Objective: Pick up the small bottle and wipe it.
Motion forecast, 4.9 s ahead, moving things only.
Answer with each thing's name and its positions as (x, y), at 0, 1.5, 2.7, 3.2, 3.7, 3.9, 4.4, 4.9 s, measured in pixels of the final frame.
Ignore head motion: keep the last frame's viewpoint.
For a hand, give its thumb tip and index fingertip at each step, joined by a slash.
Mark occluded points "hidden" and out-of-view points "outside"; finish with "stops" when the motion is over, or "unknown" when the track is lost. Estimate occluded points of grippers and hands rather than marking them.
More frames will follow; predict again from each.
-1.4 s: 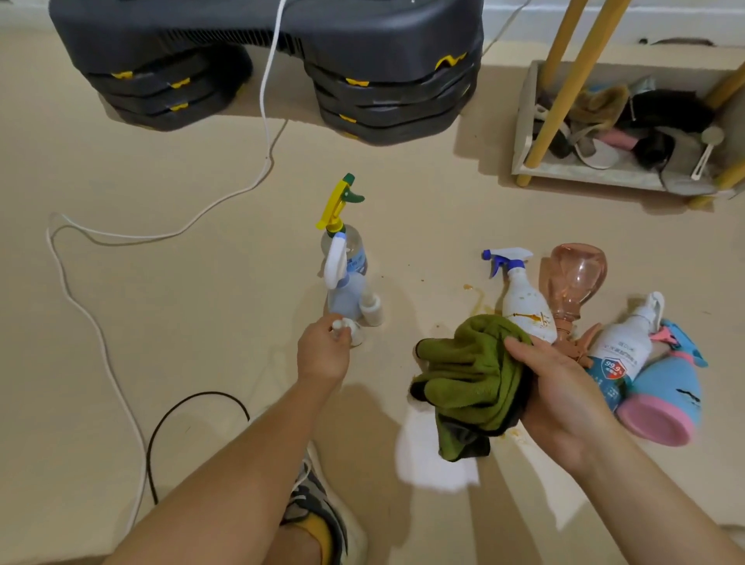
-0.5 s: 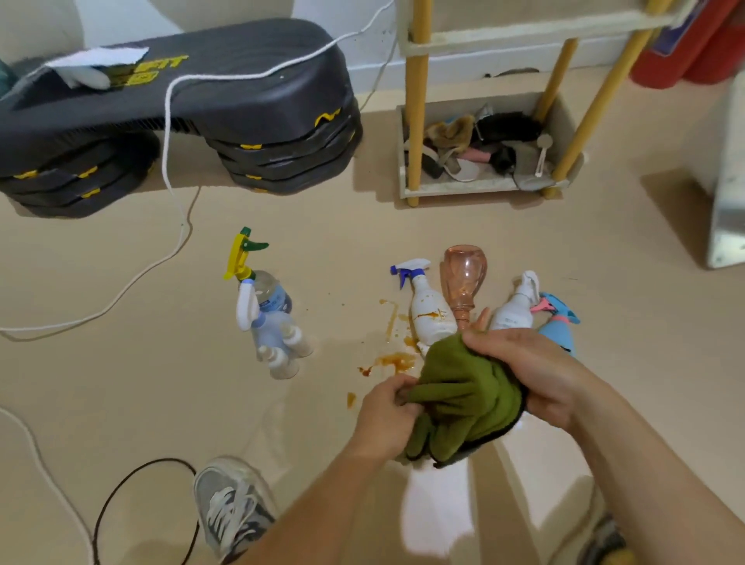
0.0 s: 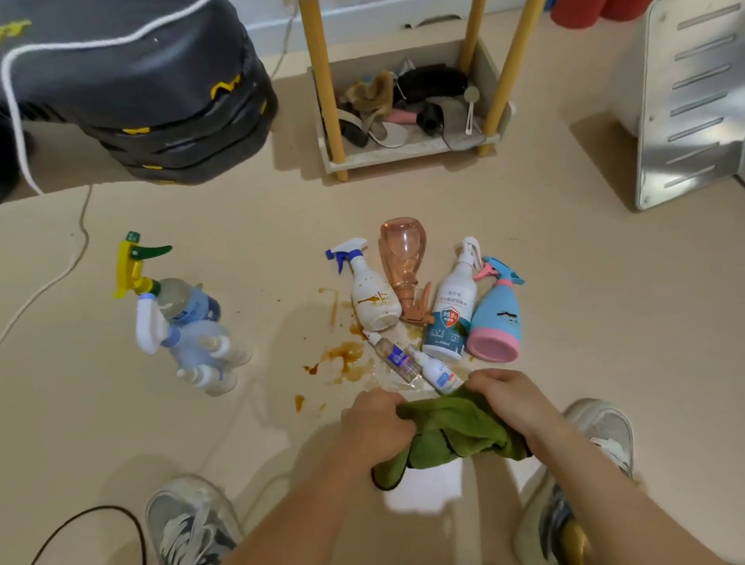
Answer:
green and gray cloth: (452, 433) (440, 332) (420, 396) (363, 325) (223, 258) (146, 256) (163, 400) (120, 347)
small white spray bottle with blue label: (436, 372) (392, 261) (430, 158) (336, 138) outside outside outside outside
left hand: (408, 420)/(415, 416) (375, 292)/(385, 283) (475, 294)/(422, 121) (249, 177)/(274, 170) (177, 11)/(208, 75) outside/(132, 137) (7, 31)/(119, 117) unknown
right hand: (470, 388)/(464, 397) (448, 259)/(438, 221) (373, 121)/(376, 115) (349, 251)/(333, 120) (161, 181)/(132, 67) (130, 221)/(51, 87) (66, 340)/outside outside

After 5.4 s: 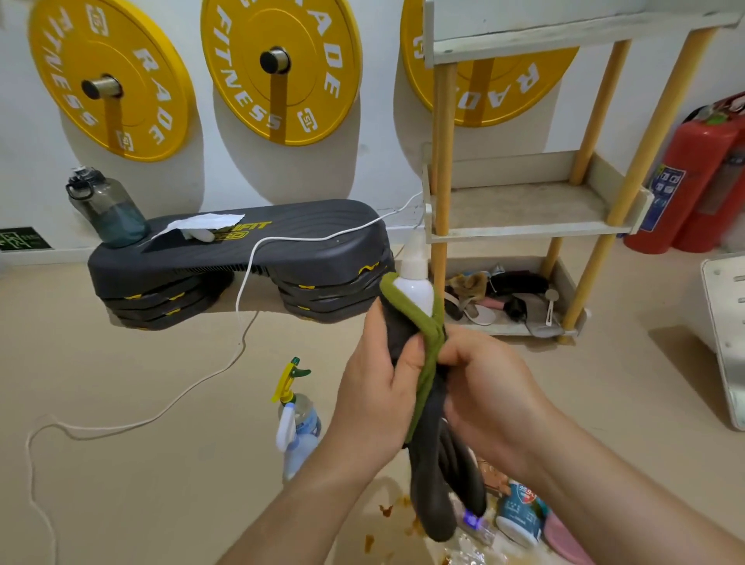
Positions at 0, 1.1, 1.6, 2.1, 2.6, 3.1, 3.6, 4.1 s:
green and gray cloth: (431, 414) (432, 414) (456, 443) (461, 449) (449, 448) (473, 463) (468, 509) (435, 454)
small white spray bottle with blue label: (414, 291) (486, 342) (438, 365) (457, 356) (402, 336) (450, 373) (457, 400) (425, 351)
left hand: (422, 336)/(403, 285) (389, 372)/(371, 390) (366, 363)/(396, 289) (403, 339)/(408, 326) (417, 315)/(442, 334) (420, 303)/(422, 304) (447, 305)/(430, 329) (398, 291)/(399, 293)
right hand: (424, 350)/(389, 333) (459, 362)/(477, 345) (411, 406)/(428, 376) (416, 379)/(425, 348) (419, 371)/(429, 355) (422, 417)/(441, 398) (445, 456)/(446, 445) (399, 387)/(422, 355)

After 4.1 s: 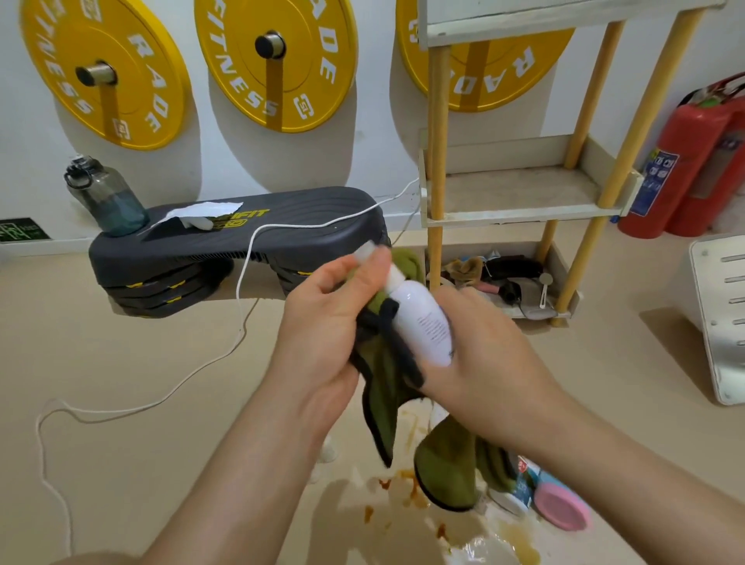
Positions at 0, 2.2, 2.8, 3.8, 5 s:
green and gray cloth: (425, 408) (458, 441) (466, 430) (404, 371) (438, 376)
small white spray bottle with blue label: (417, 317) (447, 263) (438, 317) (324, 265) (391, 267)
left hand: (391, 259)/(392, 265) (470, 301)/(445, 309) (461, 293)/(445, 294) (338, 254)/(332, 260) (428, 286)/(424, 273)
right hand: (393, 350)/(414, 321) (449, 263)/(432, 298) (437, 270)/(419, 277) (438, 282)/(422, 341) (428, 269)/(428, 299)

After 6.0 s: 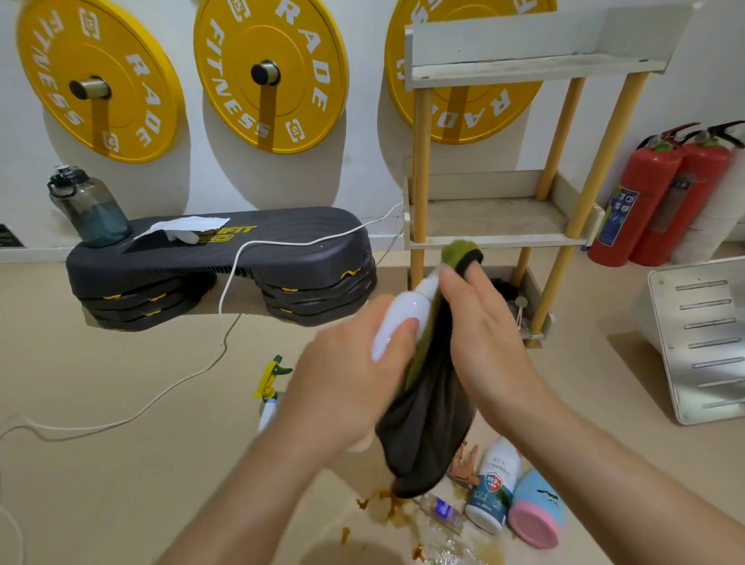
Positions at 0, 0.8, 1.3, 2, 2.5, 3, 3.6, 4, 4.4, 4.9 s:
green and gray cloth: (428, 402) (453, 479) (453, 385) (435, 404) (384, 448) (454, 450) (445, 383) (382, 422) (377, 425) (420, 423)
small white spray bottle with blue label: (404, 318) (381, 367) (390, 374) (406, 339) (382, 290) (424, 320) (450, 295) (369, 348) (349, 333) (380, 280)
left hand: (414, 316)/(412, 309) (403, 401)/(415, 343) (404, 324)/(420, 381) (410, 356)/(404, 313) (379, 290)/(382, 293) (392, 309)/(430, 297) (409, 365)/(435, 312) (362, 297)/(391, 312) (326, 261)/(350, 273) (405, 335)/(394, 317)
right hand: (442, 265)/(422, 266) (404, 324)/(409, 378) (446, 271)/(489, 320) (456, 265)/(430, 289) (399, 320)/(377, 353) (423, 366)/(381, 348) (446, 339)/(455, 300) (376, 372)/(379, 325) (360, 337)/(352, 346) (393, 367)/(421, 358)

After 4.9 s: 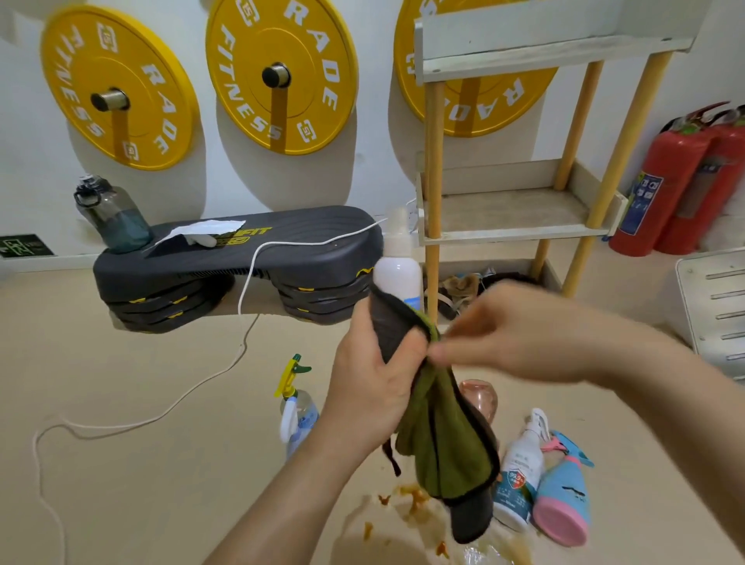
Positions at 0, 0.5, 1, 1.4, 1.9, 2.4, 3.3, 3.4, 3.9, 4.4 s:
green and gray cloth: (442, 419) (422, 436) (422, 422) (414, 420) (417, 471) (445, 400) (389, 387) (386, 389) (439, 416) (421, 452)
small white spray bottle with blue label: (398, 277) (439, 324) (422, 341) (464, 303) (430, 330) (453, 332) (330, 312) (327, 315) hidden hidden
left hand: (425, 332)/(413, 313) (384, 303)/(387, 357) (386, 299)/(372, 346) (452, 325)/(449, 312) (405, 291)/(459, 321) (434, 307)/(447, 300) (338, 283)/(330, 273) (333, 290)/(327, 284) (413, 312)/(425, 291) (414, 323)/(430, 309)
right hand: (413, 364)/(441, 354) (454, 292)/(444, 317) (423, 274)/(436, 310) (463, 279)/(458, 310) (432, 262)/(442, 302) (448, 295)/(436, 320) (461, 377)/(463, 395) (450, 352)/(463, 377) (432, 289)/(413, 272) (406, 309)/(392, 283)

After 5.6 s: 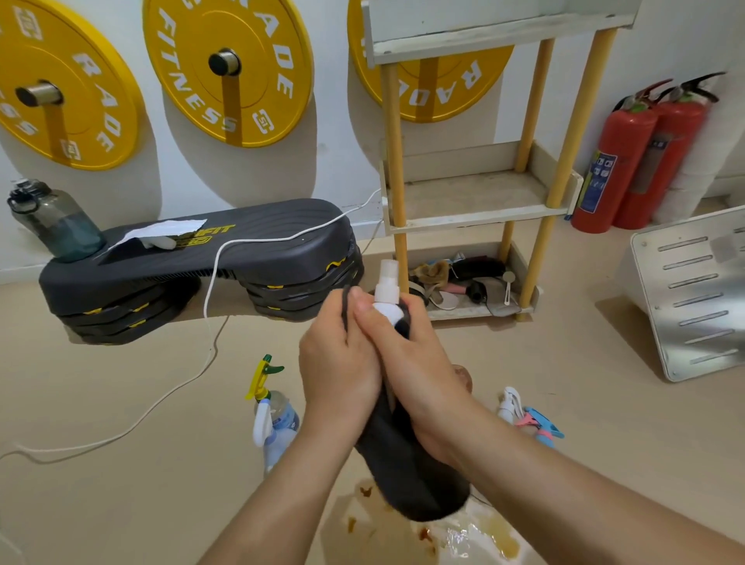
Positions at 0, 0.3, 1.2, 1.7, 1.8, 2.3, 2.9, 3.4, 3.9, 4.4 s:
green and gray cloth: (407, 454) (362, 474) (384, 475) (418, 436) (458, 422) (364, 407) (383, 467) (388, 453) (332, 514) (402, 519)
small white spray bottle with blue label: (388, 309) (365, 376) (387, 286) (384, 296) (373, 298) (312, 298) (309, 355) (242, 458) (269, 509) (267, 495)
left hand: (350, 294)/(370, 311) (321, 262)/(345, 253) (355, 313)/(367, 299) (382, 279)/(393, 301) (379, 294)/(389, 299) (310, 280)/(316, 280) (329, 361)/(313, 345) (260, 460)/(244, 454) (270, 502)/(268, 493) (264, 488)/(268, 489)
right hand: (357, 300)/(362, 298) (352, 309)/(334, 326) (383, 269)/(339, 303) (366, 278)/(385, 319) (356, 316)/(383, 326) (361, 281)/(345, 272) (348, 350)/(353, 379) (346, 436)/(330, 421) (337, 456)/(332, 444) (395, 486)/(389, 468)

